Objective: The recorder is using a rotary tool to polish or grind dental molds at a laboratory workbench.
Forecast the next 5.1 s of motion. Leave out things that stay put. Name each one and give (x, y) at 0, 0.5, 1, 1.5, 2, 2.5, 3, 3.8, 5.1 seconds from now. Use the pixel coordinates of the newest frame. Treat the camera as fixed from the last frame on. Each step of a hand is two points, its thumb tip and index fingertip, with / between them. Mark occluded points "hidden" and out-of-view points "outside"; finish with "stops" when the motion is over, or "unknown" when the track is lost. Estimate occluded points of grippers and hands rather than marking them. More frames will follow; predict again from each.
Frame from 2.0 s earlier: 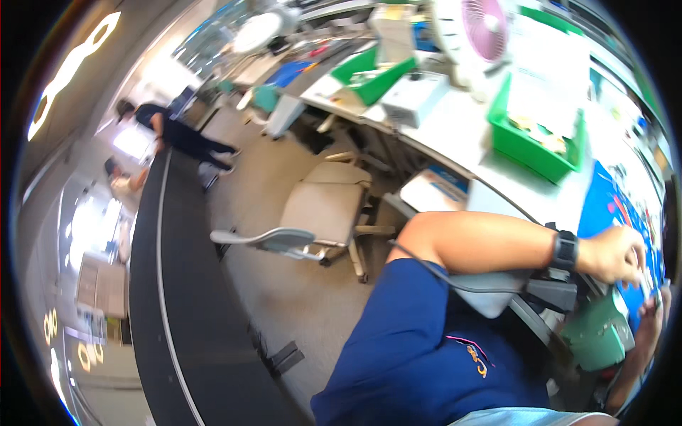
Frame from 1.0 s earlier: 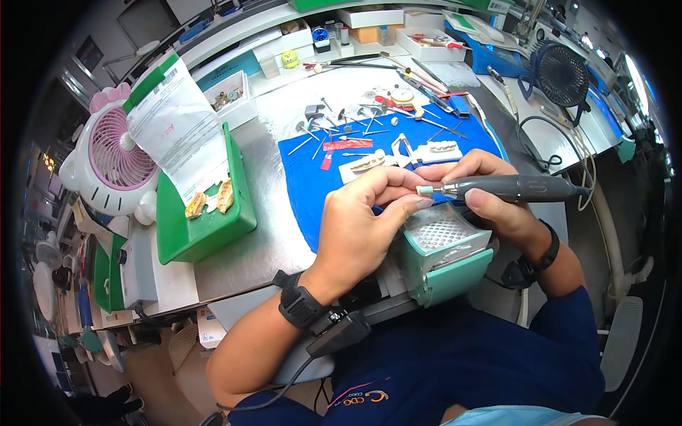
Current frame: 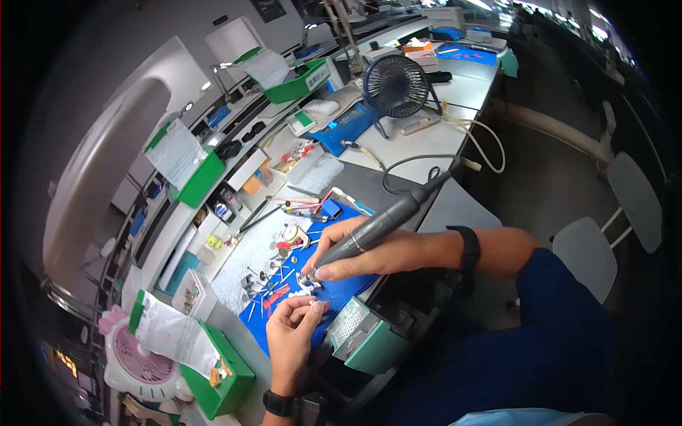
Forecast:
gray rotary handpiece: (377, 228) (406, 163) (336, 194) (380, 244) (371, 264) (368, 267) (364, 270) (376, 262) (368, 270)
small white dental crown: (313, 302) (315, 305) (316, 308) (318, 311) (326, 306) (327, 304) (328, 301) hidden (329, 308)
left hand: (318, 305)/(313, 302) (304, 305)/(298, 300) (291, 309)/(287, 306) (320, 318)/(314, 311) (325, 309)/(321, 302) (327, 309)/(321, 300) (328, 307)/(324, 297) (334, 304)/(326, 295) (328, 314)/(322, 305)
right hand: (324, 279)/(319, 272) (349, 215)/(352, 219) (283, 237)/(286, 239) (335, 285)/(324, 276) (340, 291)/(333, 289) (342, 295)/(334, 292) (344, 294)/(336, 290) (349, 288)/(341, 281) (346, 297)/(338, 293)

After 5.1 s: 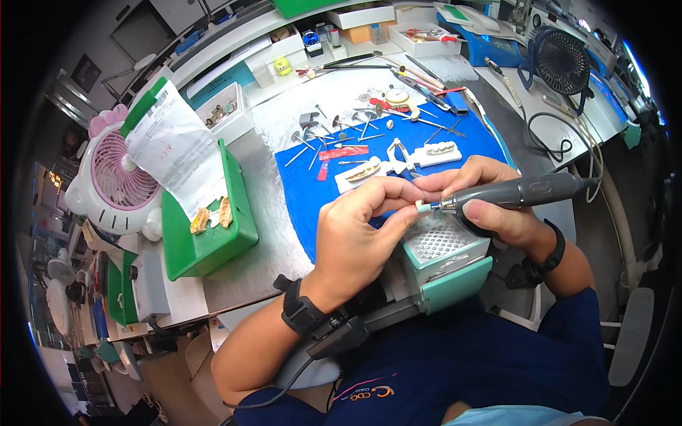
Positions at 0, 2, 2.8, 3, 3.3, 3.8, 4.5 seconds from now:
gray rotary handpiece: (514, 194) (512, 195) (512, 193) (521, 190) (514, 197) (519, 189) (515, 175)
small white dental crown: (419, 204) (419, 200) (418, 202) (407, 190) (407, 193) (411, 202) (409, 210)
right hand: (468, 205)/(452, 194) (470, 202)/(450, 190) (469, 203)/(450, 193) (477, 189)/(458, 174) (469, 203)/(454, 186) (457, 195)/(446, 181) (447, 200)/(445, 198)

